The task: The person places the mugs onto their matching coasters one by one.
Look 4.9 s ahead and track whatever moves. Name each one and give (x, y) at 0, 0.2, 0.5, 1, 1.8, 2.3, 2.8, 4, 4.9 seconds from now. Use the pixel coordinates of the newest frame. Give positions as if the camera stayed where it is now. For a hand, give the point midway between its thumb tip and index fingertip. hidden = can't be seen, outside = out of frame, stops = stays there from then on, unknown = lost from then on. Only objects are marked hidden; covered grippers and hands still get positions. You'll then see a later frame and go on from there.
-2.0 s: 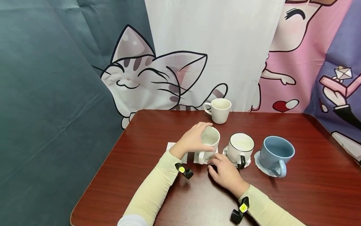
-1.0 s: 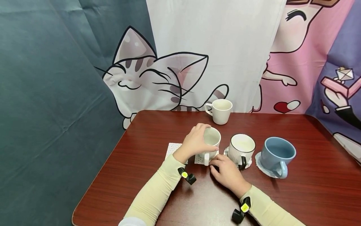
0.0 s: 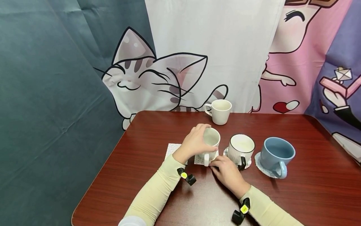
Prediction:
left hand: (214, 138) (214, 138) (215, 138) (215, 139) (214, 138) (214, 138) (214, 138) (221, 102) (221, 108)
right hand: (210, 168) (210, 168) (210, 169) (211, 169) (211, 169) (211, 169) (212, 168) (246, 122) (259, 117)

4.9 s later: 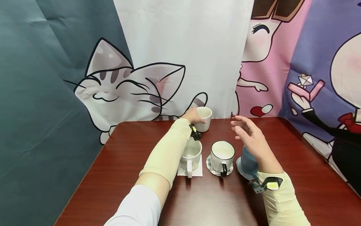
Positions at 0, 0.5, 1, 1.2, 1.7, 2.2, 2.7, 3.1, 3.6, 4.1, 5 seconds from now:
small white mug: (203, 119) (203, 119) (204, 119) (204, 119) (189, 121) (176, 125) (167, 131) (163, 137) (161, 139) stops
left hand: (201, 115) (201, 114) (203, 112) (203, 112) (189, 117) (175, 119) (166, 124) (161, 129) (158, 130) (146, 134) (148, 141)
right hand: (235, 123) (234, 123) (237, 123) (237, 123) (233, 125) (227, 127) (221, 131) (219, 132) (210, 131) (169, 152) (162, 179)

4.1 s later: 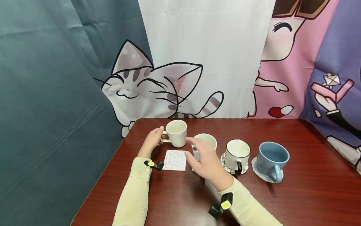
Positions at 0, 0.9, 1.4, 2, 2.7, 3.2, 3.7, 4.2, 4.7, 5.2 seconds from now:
small white mug: (177, 134) (176, 134) (176, 134) (170, 141) (171, 149) stops
left hand: (163, 130) (165, 136) (163, 136) (153, 141) (155, 149) (156, 149) (157, 147) (173, 138) (178, 142) (179, 142)
right hand: (185, 146) (178, 172) stops

